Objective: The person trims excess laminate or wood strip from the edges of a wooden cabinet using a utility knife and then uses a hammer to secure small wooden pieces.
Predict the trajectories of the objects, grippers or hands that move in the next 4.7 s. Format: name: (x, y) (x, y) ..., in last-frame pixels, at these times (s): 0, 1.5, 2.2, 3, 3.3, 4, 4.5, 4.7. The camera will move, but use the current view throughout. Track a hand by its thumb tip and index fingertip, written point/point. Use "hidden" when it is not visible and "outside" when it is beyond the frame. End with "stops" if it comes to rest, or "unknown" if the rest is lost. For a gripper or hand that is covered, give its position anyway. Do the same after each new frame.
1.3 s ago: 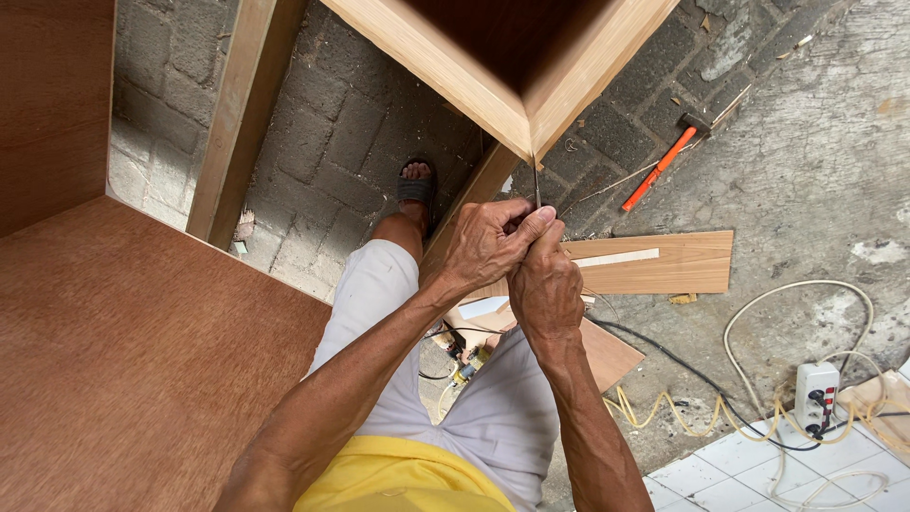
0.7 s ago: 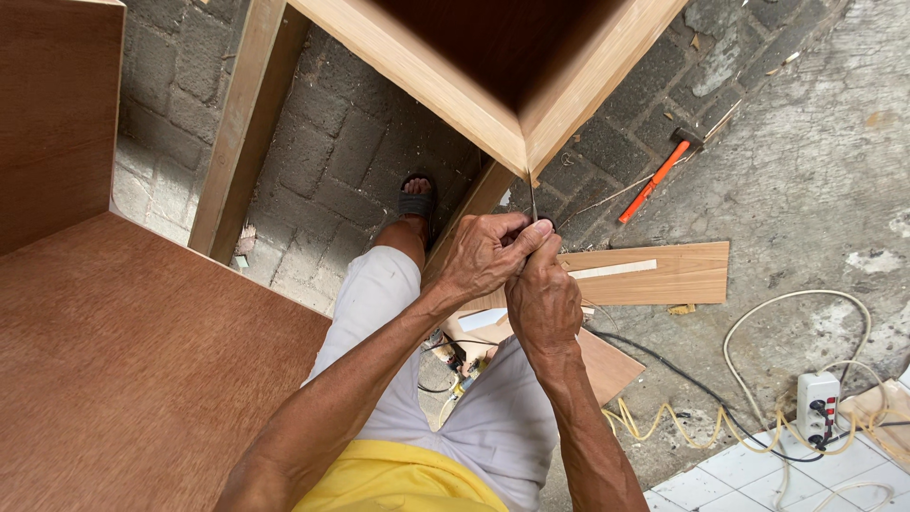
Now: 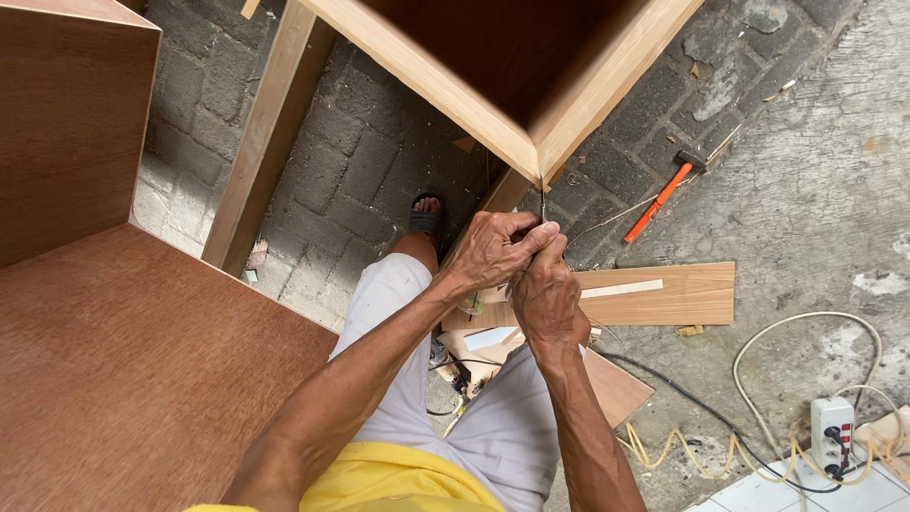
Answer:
red utility knife: (543, 216) (550, 245) (586, 213) (588, 218) (581, 203) stops
left hand: (549, 227)/(539, 243) (451, 263)/(452, 247) (526, 195)/(525, 191) (542, 183)/(537, 191) (476, 216)/(475, 224) (525, 146)/(544, 140) (513, 158)/(541, 149) (511, 156)/(539, 146)
right hand: (524, 253)/(543, 249) (533, 250)/(543, 249) (548, 199)/(554, 187) (551, 205)/(554, 198) (541, 190)/(543, 188) stops

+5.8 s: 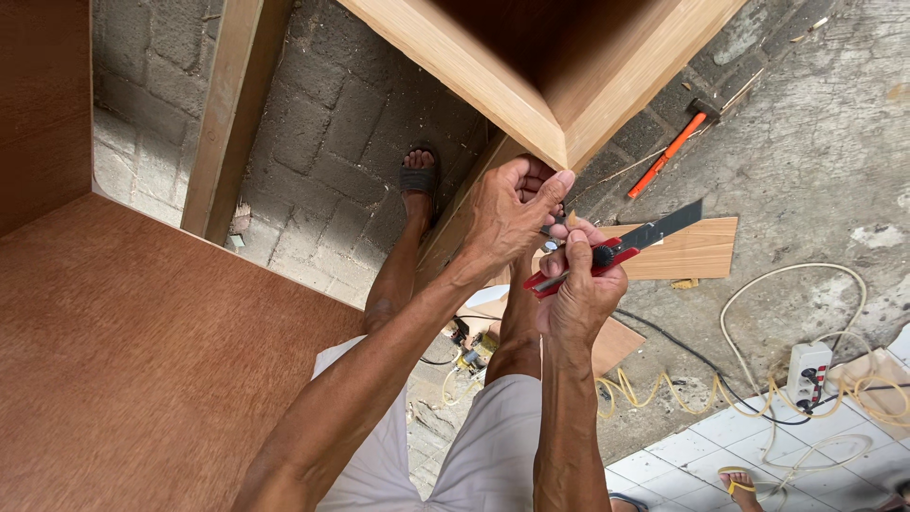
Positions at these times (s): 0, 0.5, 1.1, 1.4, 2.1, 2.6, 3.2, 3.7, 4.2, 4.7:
red utility knife: (607, 253) (627, 235) (623, 166) (615, 162) (609, 160) (614, 182) (509, 220) (526, 217) (542, 189) (538, 187)
orange-handled hammer: (671, 149) (671, 149) (671, 149) (671, 149) (671, 149) (671, 149) (673, 154) (659, 152) (709, 258) (618, 216)
left hand: (571, 174)/(563, 180) (499, 224)/(502, 216) (562, 168)/(553, 165) (566, 166)/(552, 165) (572, 175)/(551, 168) (531, 237)/(510, 206) (570, 212)/(525, 208) (568, 181)/(543, 186) (582, 170)/(562, 169) (582, 169)/(555, 165)
right hand: (571, 231)/(572, 224) (589, 207)/(586, 208) (579, 166)/(586, 177) (573, 165)/(581, 179) (582, 169)/(592, 177) (572, 180)/(589, 189) (638, 179)/(657, 174) (659, 159)/(652, 169) (706, 238)/(703, 231) (612, 243)/(625, 200)

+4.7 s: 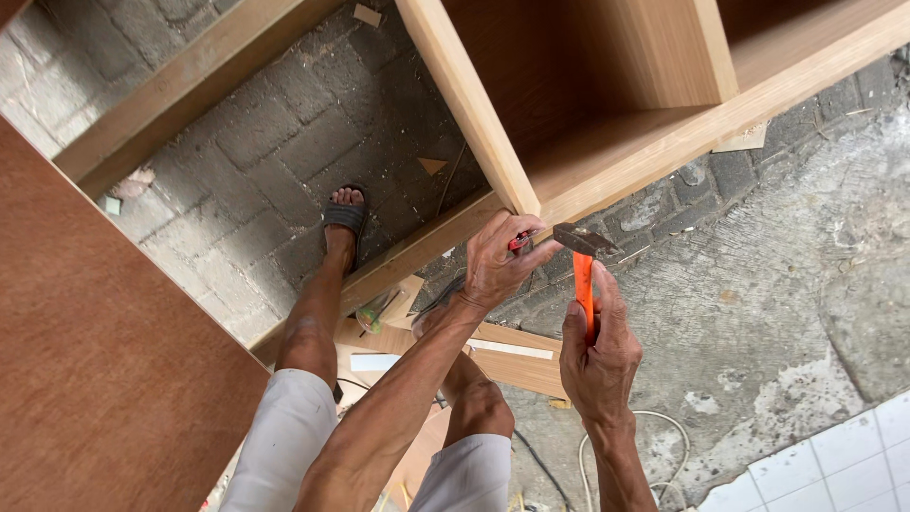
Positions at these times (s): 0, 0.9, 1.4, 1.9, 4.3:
red utility knife: (519, 243) (511, 232) (398, 304) (312, 369) outside
orange-handled hammer: (584, 289) (566, 278) (570, 279) (569, 270) (358, 268)
left hand: (560, 241)/(542, 229) (552, 226)/(500, 208) (433, 297)/(397, 274) (336, 383)/(306, 367) outside
right hand: (578, 307)/(602, 271) (559, 302)/(565, 267) (567, 311)/(574, 272) (574, 303)/(585, 266) (308, 279)/(325, 271)

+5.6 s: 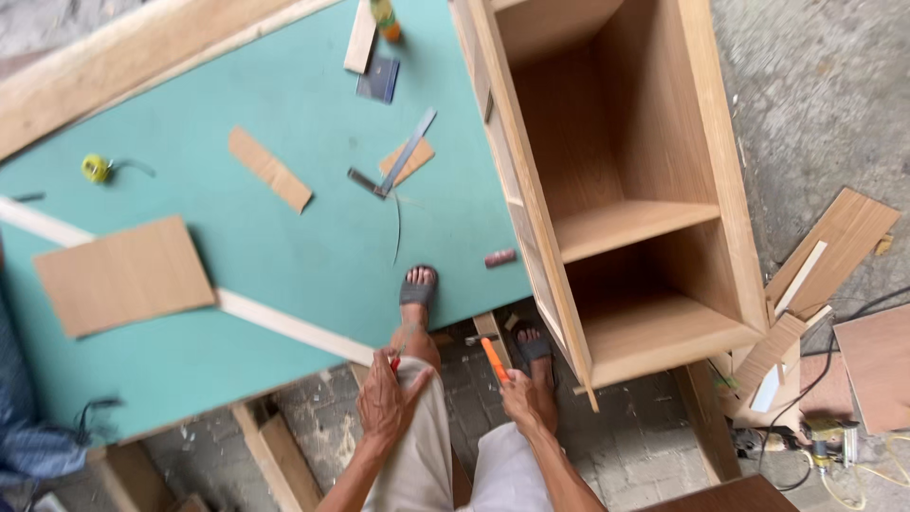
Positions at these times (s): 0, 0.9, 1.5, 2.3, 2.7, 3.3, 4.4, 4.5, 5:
red utility knife: (394, 364) (409, 301) (538, 441) (574, 435) (582, 441) (547, 418) (520, 385) (516, 381) (520, 373)
orange-handled hammer: (496, 363) (476, 243) stops
left hand: (428, 362)/(391, 350) (407, 303)/(413, 295) (515, 393)/(512, 381) (572, 395)/(571, 390) (571, 396)/(570, 388) (599, 371)/(599, 368) (565, 372)/(580, 377) stops
right hand: (506, 368)/(500, 374) (387, 329)/(412, 297) (529, 435)/(527, 432) (565, 436)/(572, 433) (573, 439)/(575, 439) (558, 418)/(544, 412) (533, 390)/(529, 380) (530, 386)/(526, 376) (535, 379)/(532, 368)

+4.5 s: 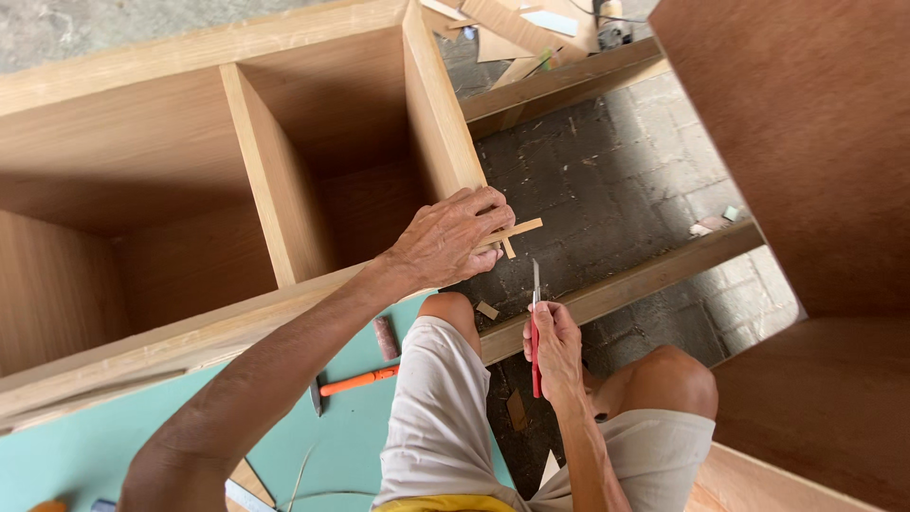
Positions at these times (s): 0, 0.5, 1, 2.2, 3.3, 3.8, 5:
red utility knife: (536, 324) (525, 318) (590, 235) (567, 206) (559, 247) stops
left hand: (497, 254)/(500, 229) (500, 252)/(502, 227) (531, 252)/(518, 232) (533, 223)/(525, 242) (517, 219)/(518, 231) stops
right hand: (541, 302)/(528, 308) (529, 295)/(516, 298) (588, 222)/(584, 215) (567, 210)/(558, 218) (568, 264)/(570, 255) stops

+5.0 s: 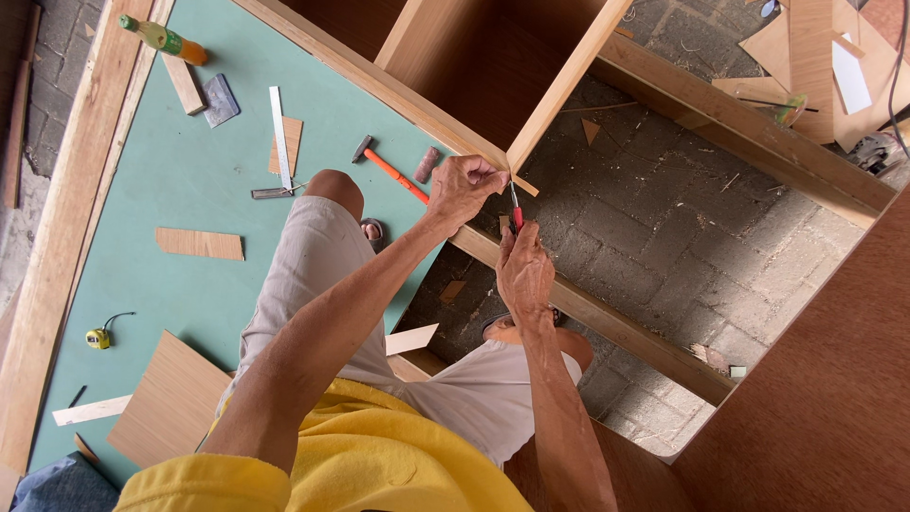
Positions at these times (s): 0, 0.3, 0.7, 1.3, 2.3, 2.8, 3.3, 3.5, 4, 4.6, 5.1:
red utility knife: (516, 219) (517, 218) (516, 218) (517, 217) (515, 214) (514, 209) (515, 205) (514, 201) (514, 201) (513, 213) (513, 214)
left hand: (504, 177)/(500, 182) (502, 177)/(500, 180) (501, 178)/(499, 178) (501, 190)/(495, 192) (505, 177)/(503, 179) (526, 201)/(515, 210) (528, 200)/(521, 209) (527, 200)/(519, 209) (525, 199)/(518, 204) (508, 184)/(506, 190) (501, 182)/(501, 187)

